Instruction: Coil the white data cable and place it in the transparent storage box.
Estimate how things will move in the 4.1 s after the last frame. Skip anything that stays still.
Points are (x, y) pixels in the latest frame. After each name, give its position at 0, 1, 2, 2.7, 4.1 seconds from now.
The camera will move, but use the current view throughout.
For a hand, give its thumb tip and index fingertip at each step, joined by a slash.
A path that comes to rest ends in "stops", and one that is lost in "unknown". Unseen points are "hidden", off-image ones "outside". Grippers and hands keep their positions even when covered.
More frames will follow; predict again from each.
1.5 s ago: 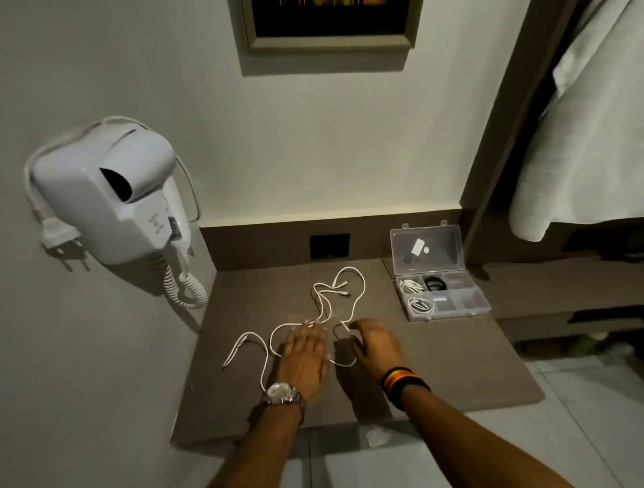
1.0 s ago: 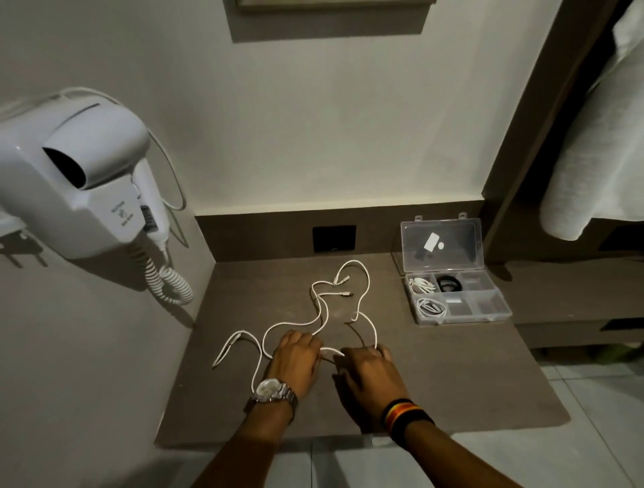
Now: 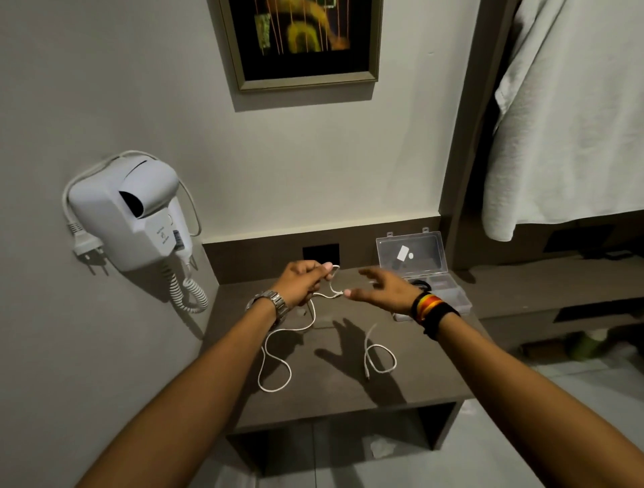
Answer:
white data cable: (340, 293) (318, 287) (303, 265) (296, 247) (285, 253)
left hand: (329, 263)/(329, 280) (274, 232)/(288, 229) (290, 241)/(298, 255) (286, 243)/(292, 257) (279, 221)/(290, 231)
right hand: (345, 291)/(358, 271) (330, 302)/(331, 308) (308, 259)/(315, 258) (304, 237)/(311, 235) (301, 288)/(305, 291)

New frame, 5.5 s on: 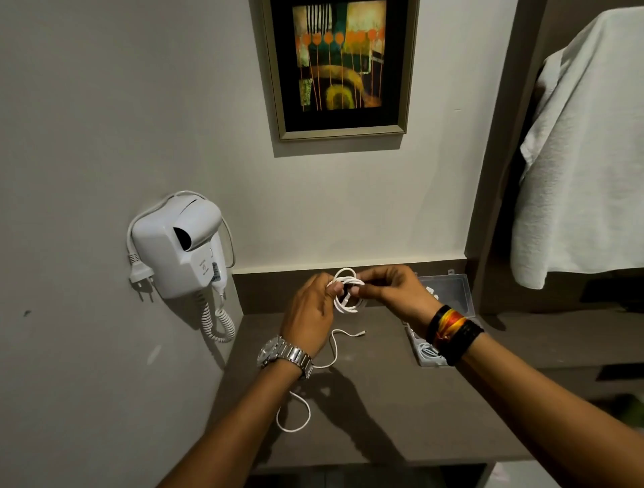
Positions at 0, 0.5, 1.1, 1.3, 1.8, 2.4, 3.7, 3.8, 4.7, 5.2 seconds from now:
white data cable: (346, 290) (348, 287) (344, 292) (344, 294) (346, 297) (353, 299) (340, 298) (339, 300) (338, 299) (320, 302)
left hand: (337, 280)/(334, 296) (337, 282)/(331, 295) (335, 285)/(330, 297) (334, 283)/(332, 297) (336, 287)/(335, 301) (344, 292)/(344, 307) (328, 291)/(325, 302) (327, 291)/(323, 304) (328, 292)/(333, 307) (310, 296)/(314, 310)
right hand: (354, 291)/(350, 284) (358, 285)/(355, 269) (352, 296)/(357, 265) (351, 310)/(351, 273) (348, 311)/(349, 279) (358, 277)/(357, 279) (350, 308)/(346, 284) (354, 306)/(345, 286) (345, 307)/(342, 296) (330, 309)/(326, 297)

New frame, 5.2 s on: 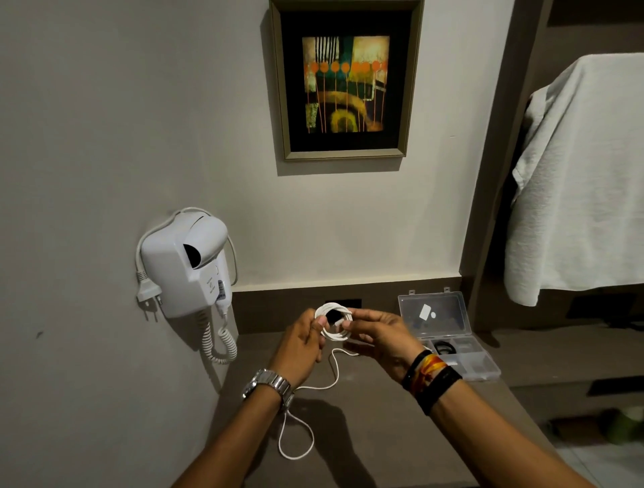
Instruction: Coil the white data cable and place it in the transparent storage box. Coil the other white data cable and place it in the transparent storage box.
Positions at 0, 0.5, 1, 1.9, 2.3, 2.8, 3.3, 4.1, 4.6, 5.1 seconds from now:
white data cable: (333, 321) (352, 340) (439, 349) (459, 361) (458, 365) stops
white data cable: (300, 388) (300, 388) (300, 388) (300, 388) (300, 388) (300, 388) (300, 388) (326, 364) (351, 394) (375, 302)
left hand: (323, 314)/(327, 328) (343, 331)/(341, 340) (434, 349)/(428, 348) (458, 367)/(446, 360) (451, 370)/(448, 368) (454, 370)/(443, 361) (378, 358)/(376, 354) (306, 369)/(304, 354) (332, 302)/(337, 313) (361, 295)/(366, 314)
right hand: (343, 327)/(338, 316) (362, 350)/(362, 349) (450, 363)/(449, 359) (468, 362)/(470, 362) (467, 365)/(466, 365) (464, 370)/(465, 360) (436, 354)/(437, 356) (328, 341)/(328, 349) (375, 318)/(373, 318) (381, 290)/(389, 288)

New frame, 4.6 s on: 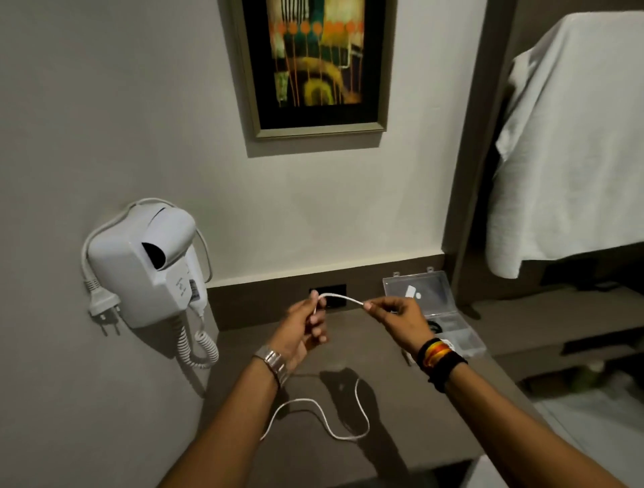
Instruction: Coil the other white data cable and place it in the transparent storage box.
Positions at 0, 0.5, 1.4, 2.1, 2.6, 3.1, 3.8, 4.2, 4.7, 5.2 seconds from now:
white data cable: (354, 402) (358, 299) (367, 258) (356, 258) (355, 282) (326, 283) (365, 287) (364, 297) (368, 295) (367, 301)
left hand: (319, 294)/(326, 306) (352, 285)/(358, 305) (357, 242)/(370, 250) (347, 241)/(359, 251) (351, 272)/(361, 292) (325, 259)/(332, 272) (353, 263)/(361, 286) (358, 277)/(356, 296) (356, 284)/(348, 298) (352, 288)/(360, 305)
right hand: (366, 307)/(364, 307) (375, 279)/(382, 275) (386, 269)/(380, 272) (369, 272)/(372, 290) (372, 249)/(369, 250) (358, 311)/(359, 313) (368, 261)/(367, 260) (367, 273)/(356, 274) (374, 290)/(365, 272) (372, 280)/(366, 287)

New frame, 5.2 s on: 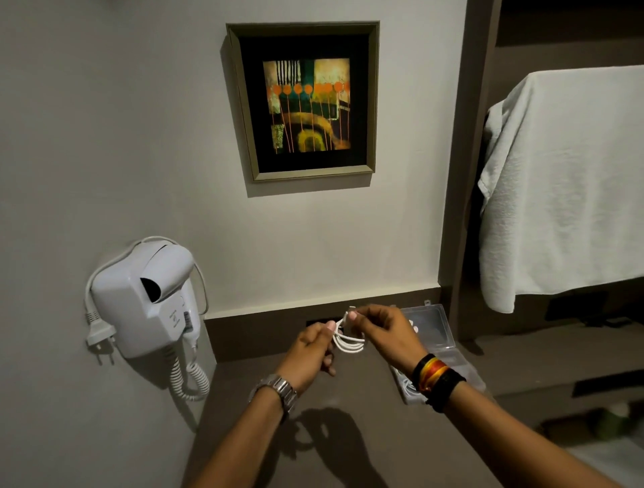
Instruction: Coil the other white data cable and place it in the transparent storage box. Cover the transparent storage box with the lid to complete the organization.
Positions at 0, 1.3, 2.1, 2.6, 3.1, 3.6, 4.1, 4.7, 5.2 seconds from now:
white data cable: (348, 335) (468, 374) (469, 377) (465, 372) stops
transparent storage box with hinged lid: (433, 354) (433, 354) (433, 354) (429, 356) (442, 365) (436, 373) (434, 377) (428, 366) (419, 341)
left hand: (333, 322)/(340, 339) (452, 373)/(461, 373) (466, 383)/(455, 382) (392, 346)/(391, 341) (415, 351)/(412, 338) (427, 408)/(422, 389) (428, 415)/(414, 410) (410, 421)/(407, 394) (417, 365)/(407, 343)
right hand: (352, 315)/(347, 322) (467, 370)/(471, 377) (476, 378)/(478, 376) (458, 344)/(456, 336) (465, 351)/(456, 335) (473, 392)/(466, 381) (474, 395)/(467, 384) (467, 388)/(461, 374) (452, 368)/(442, 343)

